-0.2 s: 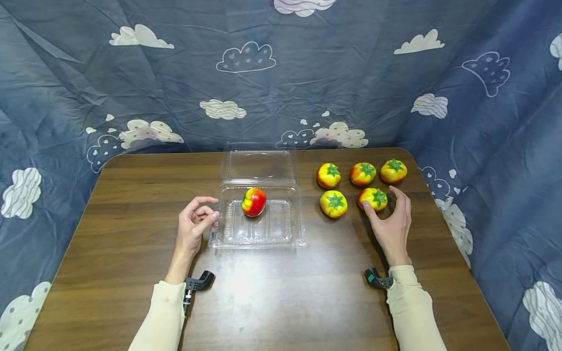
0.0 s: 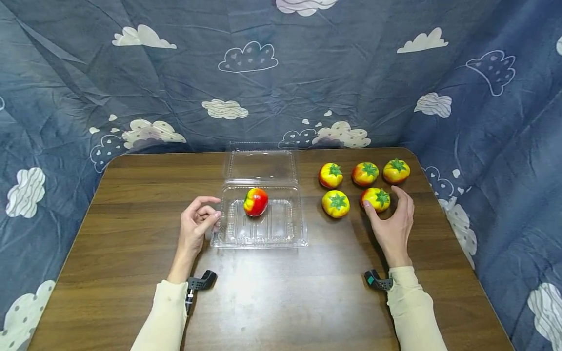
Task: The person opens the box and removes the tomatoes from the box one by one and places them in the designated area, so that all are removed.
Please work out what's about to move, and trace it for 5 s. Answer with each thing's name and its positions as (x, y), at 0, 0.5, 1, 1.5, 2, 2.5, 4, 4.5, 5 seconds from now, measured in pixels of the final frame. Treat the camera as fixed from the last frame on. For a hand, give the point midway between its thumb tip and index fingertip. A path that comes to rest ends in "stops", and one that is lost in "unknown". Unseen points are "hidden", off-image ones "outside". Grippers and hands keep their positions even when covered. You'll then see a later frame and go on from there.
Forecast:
yellow-red tomato with green stem: (256, 202) (256, 202) (256, 202) (256, 202) (256, 202) (256, 202) (258, 221) stops
right hand: (386, 195) (372, 190) (354, 187) (321, 184) (293, 191) (276, 195) (266, 217) stops

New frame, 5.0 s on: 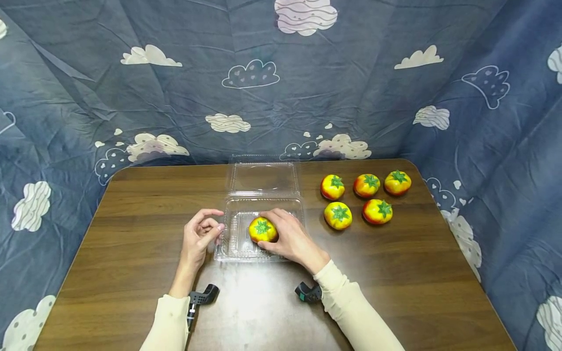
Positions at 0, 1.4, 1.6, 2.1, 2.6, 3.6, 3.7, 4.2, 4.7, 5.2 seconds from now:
yellow-red tomato with green stem: (263, 231) (299, 202) (314, 198) (352, 190) (392, 186) (417, 200) (416, 200) (410, 205) stops
right hand: (268, 229) (303, 201) (317, 196) (356, 187) (396, 182) (422, 194) (423, 196) (418, 200) stops

